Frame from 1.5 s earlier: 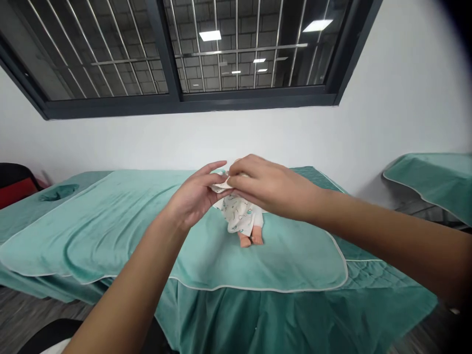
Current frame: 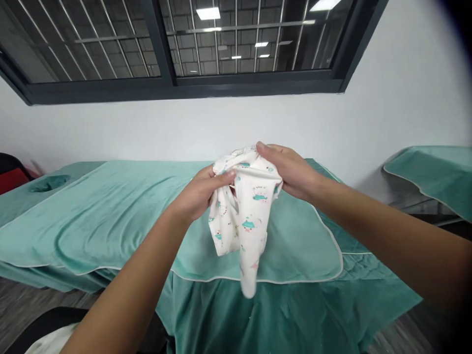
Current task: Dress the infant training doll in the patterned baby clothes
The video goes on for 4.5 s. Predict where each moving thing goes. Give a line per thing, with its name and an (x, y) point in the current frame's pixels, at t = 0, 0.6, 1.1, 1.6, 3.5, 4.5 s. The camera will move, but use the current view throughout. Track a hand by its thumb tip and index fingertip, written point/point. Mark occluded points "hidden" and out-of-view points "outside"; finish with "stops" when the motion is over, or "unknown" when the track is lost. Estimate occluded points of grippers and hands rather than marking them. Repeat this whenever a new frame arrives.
white patterned baby pants: (247, 205) (241, 200) (244, 201) (248, 202) (253, 243) (250, 224)
left hand: (239, 175)/(240, 178) (248, 178)/(249, 177) (241, 186)/(249, 174) (246, 181)/(258, 181) (262, 233)/(266, 227) (250, 199)/(251, 198)
right hand: (255, 148)/(256, 166) (250, 166)/(244, 172) (248, 156)/(241, 163) (253, 165)/(247, 165) unknown

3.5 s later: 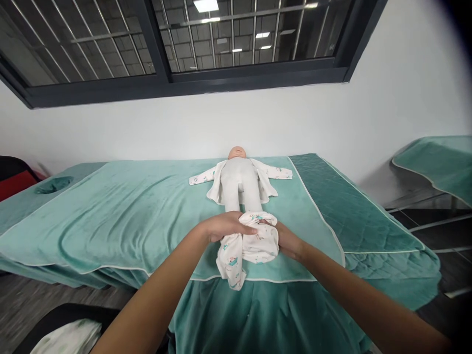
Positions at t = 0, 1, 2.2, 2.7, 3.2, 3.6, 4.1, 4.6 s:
white patterned baby pants: (249, 244) (247, 223) (252, 217) (252, 223) (252, 218) (246, 211) (243, 205) (239, 208)
left hand: (257, 234)/(262, 227) (247, 198)/(248, 197) (247, 199)/(250, 195) (248, 209)/(252, 203) (246, 198)/(249, 196) (237, 196)/(235, 191) (235, 187)/(232, 192) (225, 187)/(225, 192)

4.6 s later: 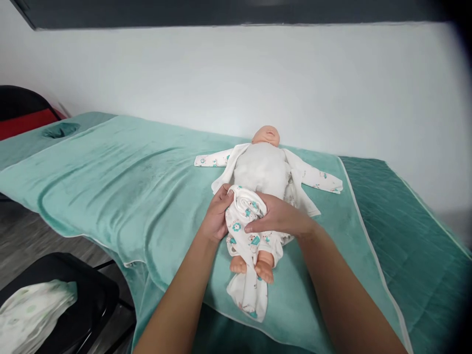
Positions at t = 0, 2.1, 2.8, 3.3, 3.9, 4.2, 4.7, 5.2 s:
white patterned baby pants: (249, 234) (243, 228) (253, 241) (249, 256) (248, 246) (246, 238) (238, 235) (247, 226)
left hand: (236, 191)/(234, 196) (232, 200)/(234, 195) (235, 249)/(240, 238) (229, 288)/(227, 273) (239, 276)/(247, 263) (235, 243)/(236, 242) (226, 219)/(228, 213) (231, 200)/(232, 193)
right hand: (246, 229)/(238, 209) (243, 218)/(232, 210) (246, 224)/(246, 218) (247, 237)/(248, 231) (250, 232)/(247, 231) (251, 232)/(247, 227) (248, 254)/(252, 240) (251, 230)/(253, 227)

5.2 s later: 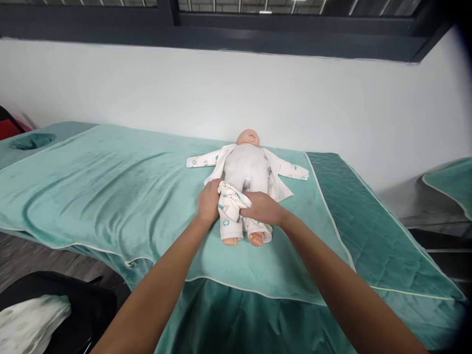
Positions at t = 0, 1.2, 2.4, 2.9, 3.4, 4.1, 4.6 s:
left hand: (222, 191)/(223, 186) (216, 196)/(216, 191) (206, 177)/(204, 176) (201, 172)/(199, 174) (189, 173)/(186, 173) (192, 178)/(193, 174) (221, 194)/(218, 195)
right hand: (241, 210)/(242, 208) (244, 194)/(248, 197) (289, 179)/(289, 180) (273, 186)/(278, 183) (287, 188)/(288, 179) (298, 191)/(299, 185) (268, 200)/(266, 200)

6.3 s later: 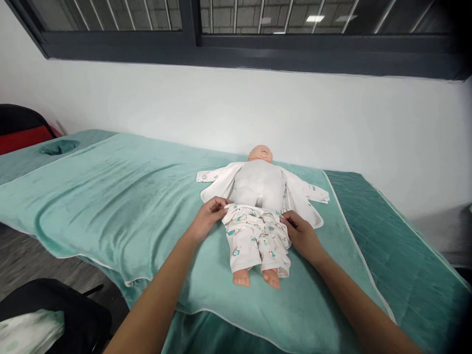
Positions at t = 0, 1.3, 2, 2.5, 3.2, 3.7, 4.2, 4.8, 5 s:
white patterned baby pants: (256, 237) (259, 226) (258, 229) (258, 228) (265, 231) stops
left hand: (230, 210)/(227, 210) (235, 185)/(232, 186) (242, 196)/(241, 186) (242, 194)/(240, 186) (247, 190)/(249, 183) (240, 191)/(239, 183) (247, 193)/(243, 188) (248, 192)/(245, 192) (248, 186)/(246, 188)
right hand: (281, 218)/(285, 226) (288, 200)/(289, 204) (281, 202)/(282, 199) (281, 201)/(282, 195) (279, 201)/(273, 194) (291, 197)/(293, 191) (285, 196)/(286, 197) (279, 202)/(281, 200) (279, 196)/(280, 198)

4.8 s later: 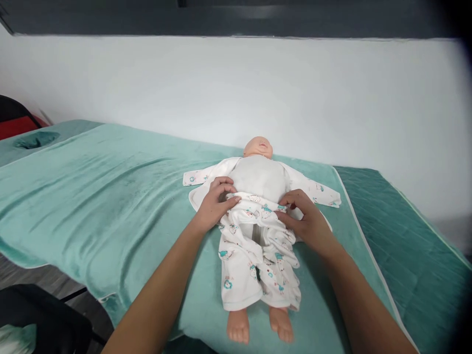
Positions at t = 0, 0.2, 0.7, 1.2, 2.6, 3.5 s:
white patterned baby pants: (259, 250) (258, 248) (259, 239) (259, 240) (260, 239) (258, 236)
left hand: (240, 198)/(237, 197) (239, 191)/(237, 192) (238, 171)/(234, 175) (229, 180)/(229, 175) (235, 187)/(238, 182) (239, 197)/(244, 183)
right hand: (278, 211)/(281, 208) (278, 204)/(280, 205) (276, 175)/(279, 182) (288, 189)/(289, 188) (278, 194)/(273, 184) (275, 195)/(272, 181)

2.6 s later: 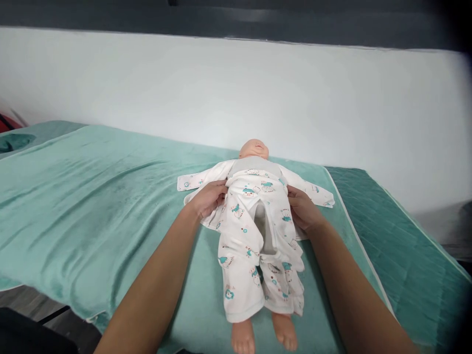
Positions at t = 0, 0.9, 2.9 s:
left hand: (232, 191)/(235, 186) (237, 202)/(242, 187) (243, 186)/(243, 181)

